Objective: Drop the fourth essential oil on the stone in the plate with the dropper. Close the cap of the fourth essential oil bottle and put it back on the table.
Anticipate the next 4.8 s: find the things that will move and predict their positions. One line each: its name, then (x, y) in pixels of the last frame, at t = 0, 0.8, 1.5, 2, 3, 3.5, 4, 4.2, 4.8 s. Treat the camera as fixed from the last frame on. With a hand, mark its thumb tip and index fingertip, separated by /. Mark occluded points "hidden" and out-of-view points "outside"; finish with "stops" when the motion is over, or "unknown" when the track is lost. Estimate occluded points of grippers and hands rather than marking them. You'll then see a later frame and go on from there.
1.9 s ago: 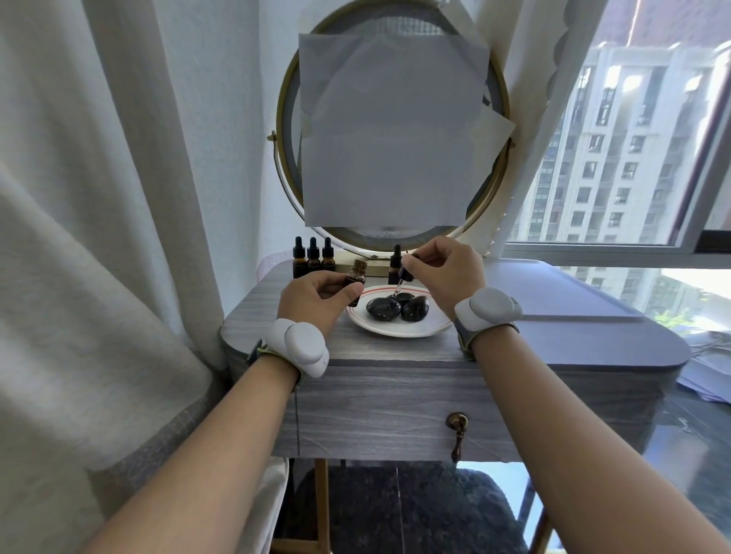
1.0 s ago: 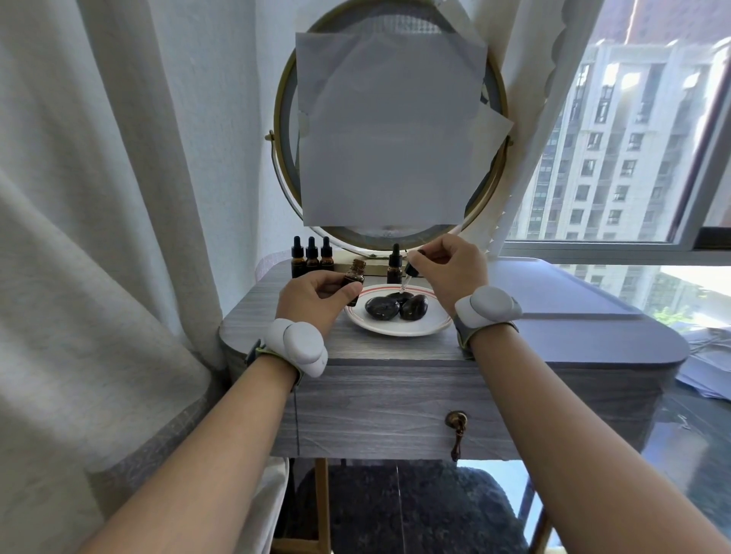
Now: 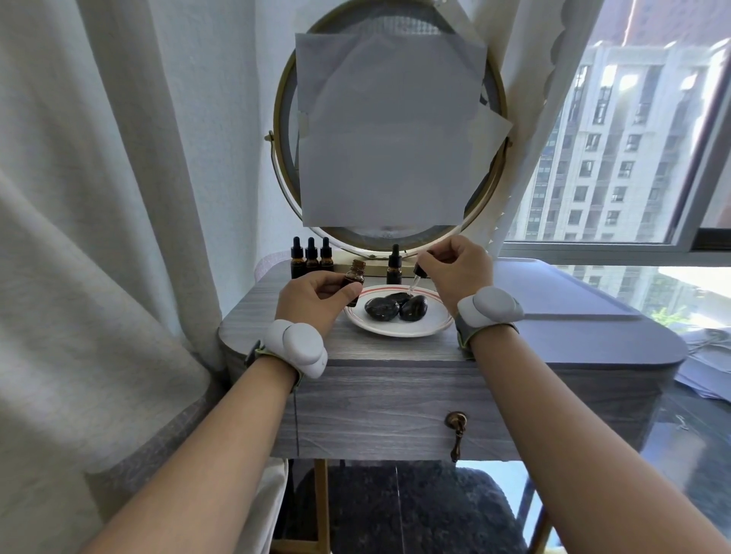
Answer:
black dropper cap: (420, 268) (404, 273) (414, 269) (405, 272) (425, 258) (414, 230) (400, 238) (395, 241) (371, 255)
right hand: (422, 252)/(425, 256) (401, 256)/(408, 260) (415, 252)/(419, 257) (402, 254)/(408, 260) (428, 241)/(434, 247) (423, 211)/(424, 224) (406, 216)/(410, 230) (398, 221)/(402, 233) (375, 240)/(372, 231)

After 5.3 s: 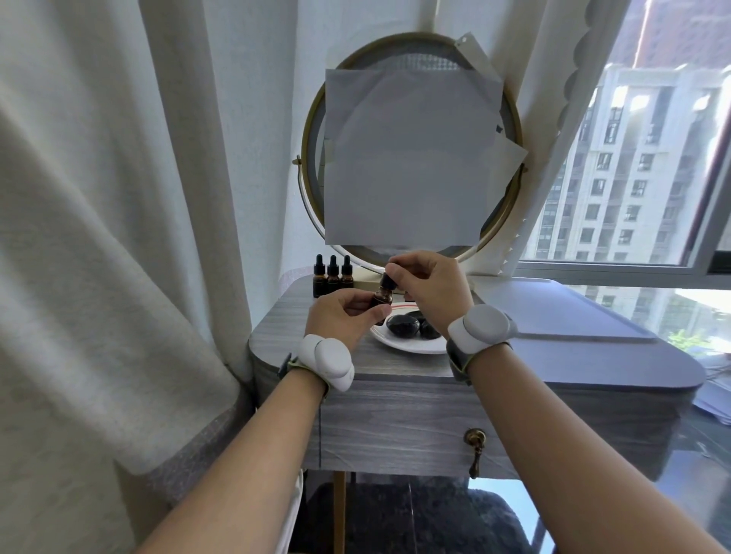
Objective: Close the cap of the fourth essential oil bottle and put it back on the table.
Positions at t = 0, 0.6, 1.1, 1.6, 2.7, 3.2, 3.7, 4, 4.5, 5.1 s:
right hand: (391, 264)/(389, 260) (394, 271)/(388, 255) (380, 267)/(386, 271) (392, 269)/(385, 257) (388, 270)/(381, 269) (401, 271)/(392, 262) (380, 271)/(389, 275) (398, 274)/(394, 266) (382, 272)/(389, 281) (393, 282)/(383, 277)

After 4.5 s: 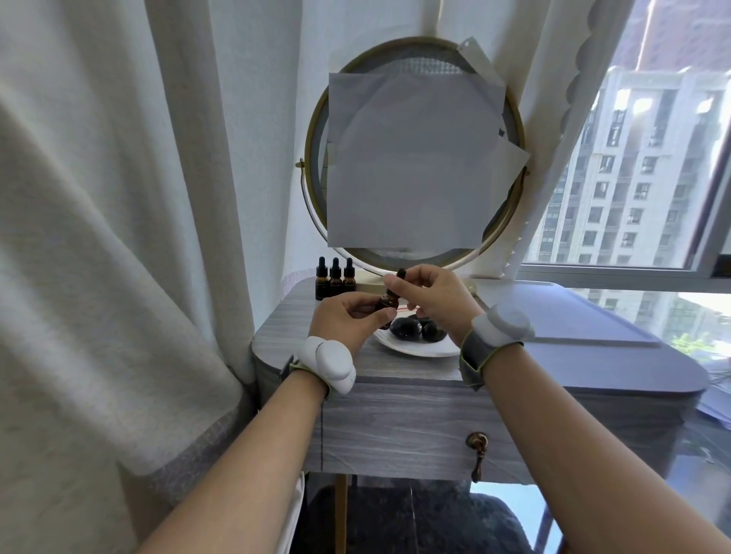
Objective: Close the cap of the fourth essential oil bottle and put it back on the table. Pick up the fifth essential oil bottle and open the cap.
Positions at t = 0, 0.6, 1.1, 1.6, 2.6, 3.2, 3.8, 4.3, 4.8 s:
small amber glass bottle: (387, 306) (387, 310) (387, 309) (382, 299) (370, 294) (367, 291) hidden hidden hidden
black dropper cap: (396, 284) (394, 287) (392, 286) (387, 273) (370, 275) (366, 272) stops
small amber glass bottle: hidden hidden hidden (414, 298) (414, 298) (414, 298) (414, 298) (415, 297) (406, 280)
black dropper cap: hidden hidden hidden (413, 282) (413, 282) (413, 282) (413, 282) (413, 280) (398, 257)
left hand: (396, 309)/(394, 297) (397, 311)/(396, 301) (397, 312)/(396, 300) (390, 298)/(388, 289) (379, 290)/(365, 288) (371, 292)/(368, 296) (395, 280)/(392, 276) (425, 296)/(416, 292) (415, 267)/(405, 263)
right hand: (384, 274)/(391, 283) (396, 285)/(385, 279) (386, 280)/(384, 289) (403, 262)/(401, 263) (446, 230)/(434, 246) (450, 239)/(437, 254) (451, 246)/(440, 263) (459, 246)/(446, 261) (457, 243)/(447, 258)

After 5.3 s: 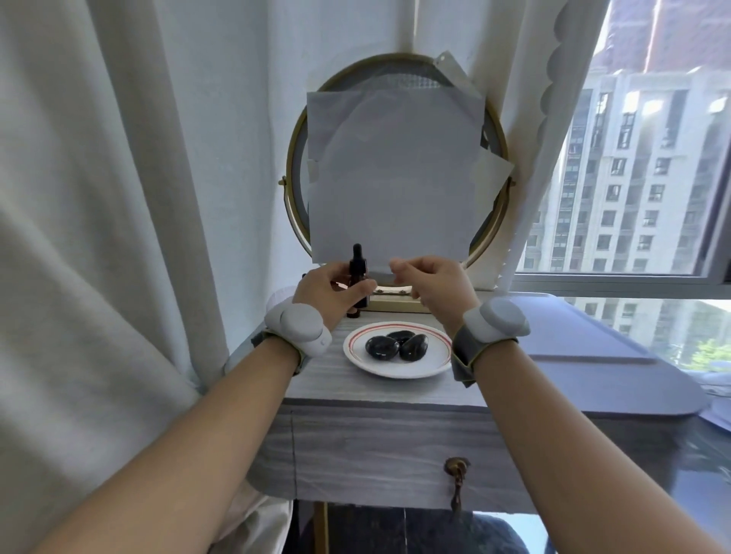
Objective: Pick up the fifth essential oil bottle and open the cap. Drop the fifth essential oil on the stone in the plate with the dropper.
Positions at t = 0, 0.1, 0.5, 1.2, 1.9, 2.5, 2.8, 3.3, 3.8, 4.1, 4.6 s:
small amber glass bottle: (360, 292) (357, 301) (350, 322) (346, 322) (353, 324) stops
black dropper cap: (358, 262) (359, 271) (360, 292) (371, 302) (372, 306) (375, 309) (376, 307) (376, 303) (377, 304) (385, 297) (383, 299)
left hand: (372, 278)/(366, 268) (373, 290)/(369, 276) (371, 318)/(367, 302) (361, 331)/(357, 308) stops
right hand: (392, 258)/(393, 274) (374, 271)/(378, 276) (350, 285)/(360, 289) (351, 306)/(365, 311) (369, 290)/(375, 292) (374, 289)/(381, 298) (382, 293)/(379, 286) (383, 297)/(373, 279) (382, 291)/(380, 291) (393, 287)/(382, 282) (386, 283)/(383, 286)

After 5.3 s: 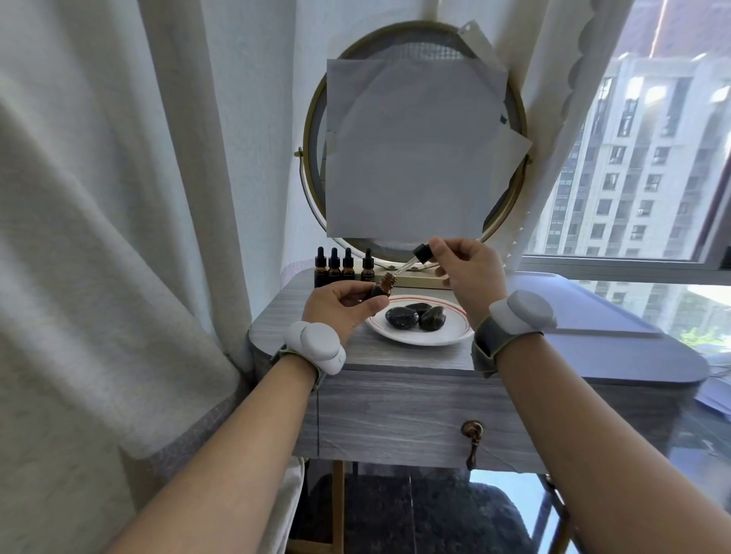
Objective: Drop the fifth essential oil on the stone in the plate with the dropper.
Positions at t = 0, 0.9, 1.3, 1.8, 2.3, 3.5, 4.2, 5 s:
black dropper cap: (423, 254) (428, 260) (436, 280) (428, 286) (424, 288) (428, 289) (433, 295) (427, 289)
left hand: (388, 298)/(382, 283) (387, 299)/(381, 285) (373, 291)/(369, 281) stops
right hand: (433, 236)/(430, 244) (441, 242)/(435, 254) (448, 261)/(443, 274) (436, 267)/(435, 277) (435, 271)/(432, 277) (439, 273)/(438, 278) (440, 282)/(441, 288) (436, 275)/(434, 280)

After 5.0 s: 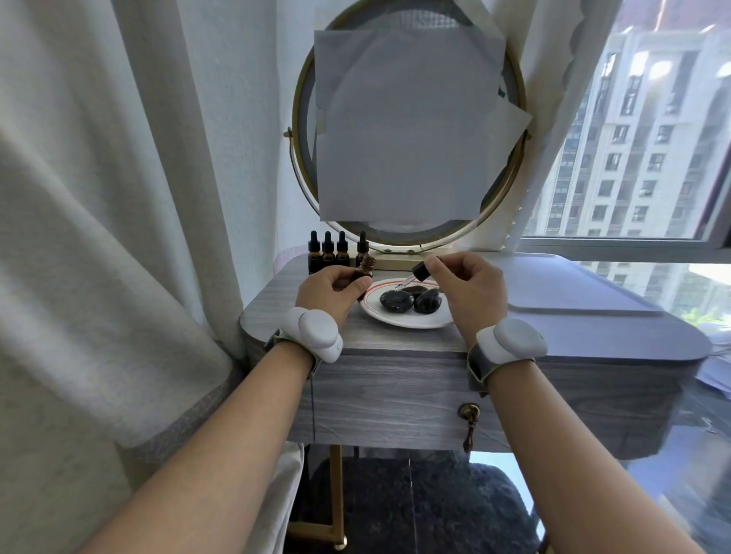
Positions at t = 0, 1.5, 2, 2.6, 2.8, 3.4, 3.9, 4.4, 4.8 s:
black dropper cap: (421, 271) (417, 272) (426, 267) (451, 266) (452, 265) (445, 271) (458, 268) (447, 268) (445, 272)
right hand: (431, 255)/(429, 261) (426, 257)/(425, 262) (438, 252)/(434, 259) (461, 246)/(462, 260) (461, 245)/(463, 259) (451, 252)/(457, 267) (468, 247)/(470, 258) (453, 249)/(458, 261) (453, 254)/(456, 267)

